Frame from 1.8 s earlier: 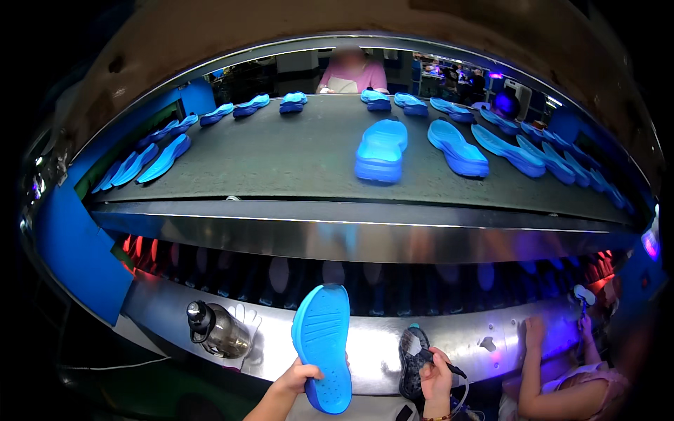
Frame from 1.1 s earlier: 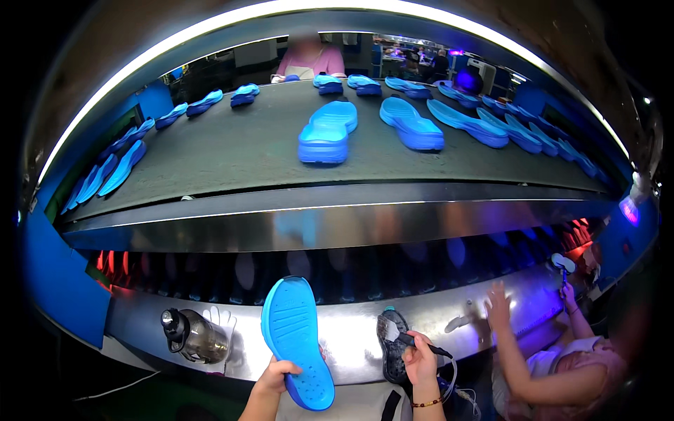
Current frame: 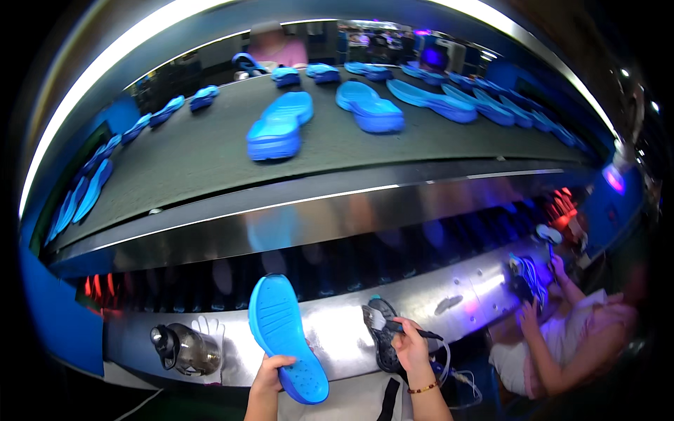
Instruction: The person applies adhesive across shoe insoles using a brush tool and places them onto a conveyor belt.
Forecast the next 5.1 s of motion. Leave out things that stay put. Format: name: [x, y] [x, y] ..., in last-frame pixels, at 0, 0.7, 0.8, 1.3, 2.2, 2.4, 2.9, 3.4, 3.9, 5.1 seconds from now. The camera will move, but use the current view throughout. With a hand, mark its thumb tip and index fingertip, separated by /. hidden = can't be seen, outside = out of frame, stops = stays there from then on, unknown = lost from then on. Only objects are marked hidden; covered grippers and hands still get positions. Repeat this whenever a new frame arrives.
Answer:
blue shoe sole: [286, 339] [290, 340] [302, 346] [302, 346] [305, 347] [303, 346] [302, 347] [302, 347] [305, 345] [300, 356]
black-handled glue brush with tube: [400, 327] [395, 332] [397, 333] [395, 327] [397, 330] [393, 329] [396, 331] [396, 331] [403, 325] [409, 317]
left hand: [292, 360]/[299, 335] [289, 351]/[297, 343] [300, 354]/[314, 345] [297, 348]/[316, 340] [294, 348]/[316, 340] [295, 348]/[316, 340] [294, 347]/[316, 341] [294, 348]/[315, 340] [300, 348]/[317, 341] [295, 356]/[305, 358]

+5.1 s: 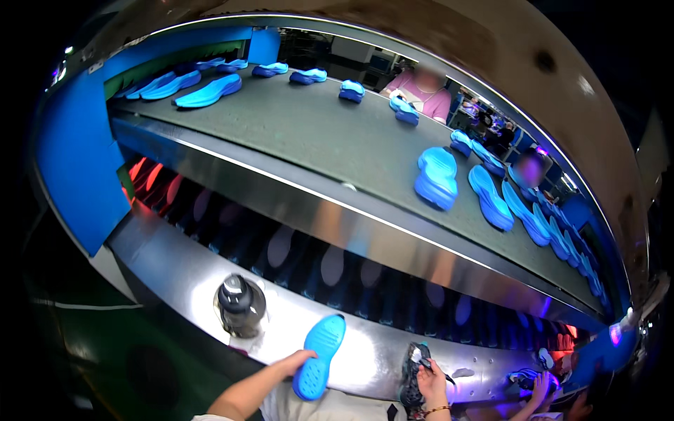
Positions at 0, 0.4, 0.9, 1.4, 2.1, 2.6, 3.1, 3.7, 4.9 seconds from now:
blue shoe sole: [319, 356] [326, 345] [300, 342] [293, 351] [296, 354] [302, 359] [303, 359] [300, 359] [329, 364]
black-handled glue brush with tube: [431, 367] [429, 343] [431, 394] [426, 373] [425, 390] [427, 389] [431, 393] [428, 395] [436, 389]
left hand: [317, 354]/[321, 359] [328, 347]/[325, 354] [296, 337]/[303, 346] [287, 347]/[288, 350] [292, 350]/[293, 355] [294, 351]/[299, 355] [294, 352]/[299, 358] [292, 353]/[296, 358] [323, 368]/[335, 362]
right hand: [435, 362]/[430, 361] [431, 334]/[429, 333] [425, 385]/[424, 380] [419, 371]/[419, 365] [420, 384]/[421, 379] [421, 384]/[422, 379] [425, 388]/[427, 382] [421, 388]/[423, 383] [434, 386]/[436, 380]

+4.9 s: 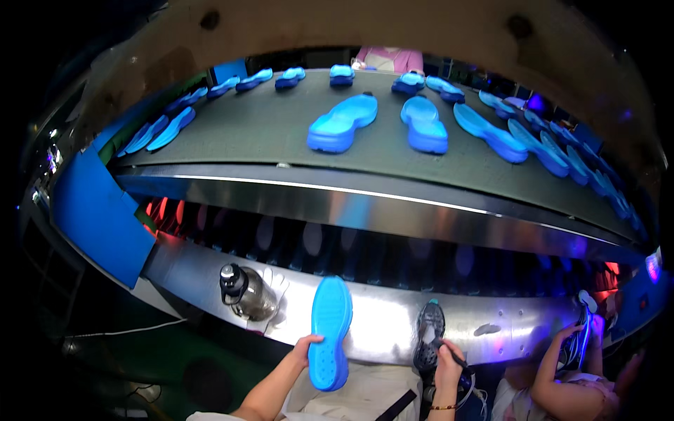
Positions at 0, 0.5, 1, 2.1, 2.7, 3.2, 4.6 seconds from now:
blue shoe sole: [330, 334] [384, 314] [389, 319] [388, 323] [365, 291] [357, 279] [422, 350]
black-handled glue brush with tube: [447, 349] [425, 306] [413, 300] [419, 342] [419, 360] [437, 349] [436, 387]
left hand: [321, 337]/[339, 332] [343, 291]/[399, 300] [360, 300]/[398, 301] [347, 294]/[396, 298] [317, 283]/[387, 276] [300, 273]/[373, 261] [401, 328]/[410, 337]
right hand: [443, 346]/[445, 339] [425, 307]/[424, 294] [403, 297]/[406, 288] [407, 346]/[405, 334] [408, 365]/[407, 354] [419, 364]/[421, 352] [429, 392]/[422, 383]

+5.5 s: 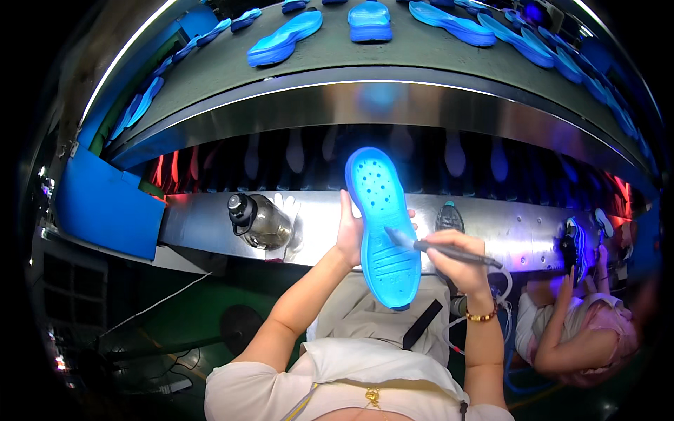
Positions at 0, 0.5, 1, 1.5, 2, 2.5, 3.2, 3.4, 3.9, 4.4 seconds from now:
blue shoe sole: [383, 228] [380, 226] [359, 208] [361, 184] [403, 164] [424, 150] [436, 251] [427, 249] [423, 231] [257, 121]
black-handled glue brush with tube: [442, 249] [438, 245] [424, 290] [435, 281] [440, 272] [455, 273] [453, 292] [470, 276] [494, 218] [490, 256]
left hand: [340, 190]/[399, 192] [331, 190]/[393, 186] [308, 186]/[372, 170] [306, 167]/[374, 152] [358, 185]/[406, 172] [358, 174]/[407, 166] [424, 225]/[426, 238] [412, 225]/[414, 237] [398, 218]/[419, 228] [193, 161]/[236, 128]
right hand: [432, 254]/[430, 241] [416, 265]/[414, 251] [410, 288]/[405, 273] [427, 284]/[423, 270] [428, 274]/[428, 258] [443, 272]/[443, 258] [451, 296]/[442, 290] [464, 288]/[458, 278] [486, 214]/[483, 204] [496, 248]/[487, 238]

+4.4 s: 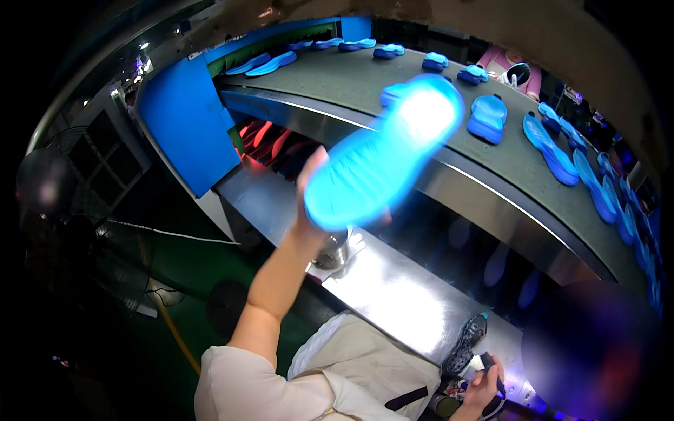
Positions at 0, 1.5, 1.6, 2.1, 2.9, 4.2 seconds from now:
blue shoe sole: [381, 156] [329, 64] stops
black-handled glue brush with tube: [490, 369] [488, 380] [485, 385] [499, 367] [446, 361] [464, 380]
blue shoe sole: [395, 96] [556, 168] [544, 185] [451, 323] [447, 308] [456, 277]
left hand: [318, 153]/[370, 153] [558, 192]/[546, 177] [546, 181]/[535, 181] [443, 312]/[457, 324] [434, 274]/[463, 301] [413, 249]/[475, 268]
right hand: [498, 364]/[495, 354] [490, 379]/[492, 371] [484, 382]/[490, 374] [496, 370]/[501, 356] [441, 355]/[446, 347] [450, 382]/[455, 373]

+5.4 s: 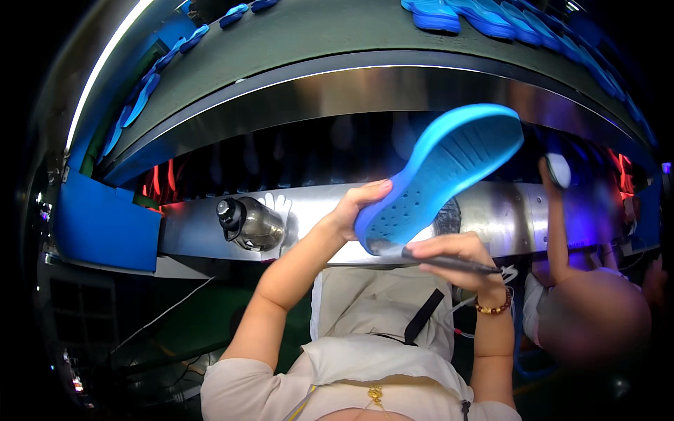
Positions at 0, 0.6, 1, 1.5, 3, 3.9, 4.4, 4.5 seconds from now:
black-handled glue brush with tube: [436, 260] [459, 269] [473, 242] [446, 230] [426, 281] [455, 242] [443, 269] [455, 289]
blue shoe sole: [438, 177] [414, 221] [404, 209] [392, 217] [358, 191] [414, 119] [450, 203] [443, 222]
left hand: [381, 185]/[412, 188] [387, 193]/[398, 207] [359, 180]/[380, 195] [351, 176]/[410, 183] [299, 171]/[362, 152] [343, 155]/[396, 140] [405, 176]/[428, 191] [413, 191]/[430, 206]
right hand: [424, 269]/[418, 256] [448, 271]/[438, 260] [458, 249]/[453, 236] [433, 231]/[432, 223] [417, 291]/[411, 280] [441, 250]/[437, 235] [436, 277]/[426, 267] [442, 293]/[432, 288]

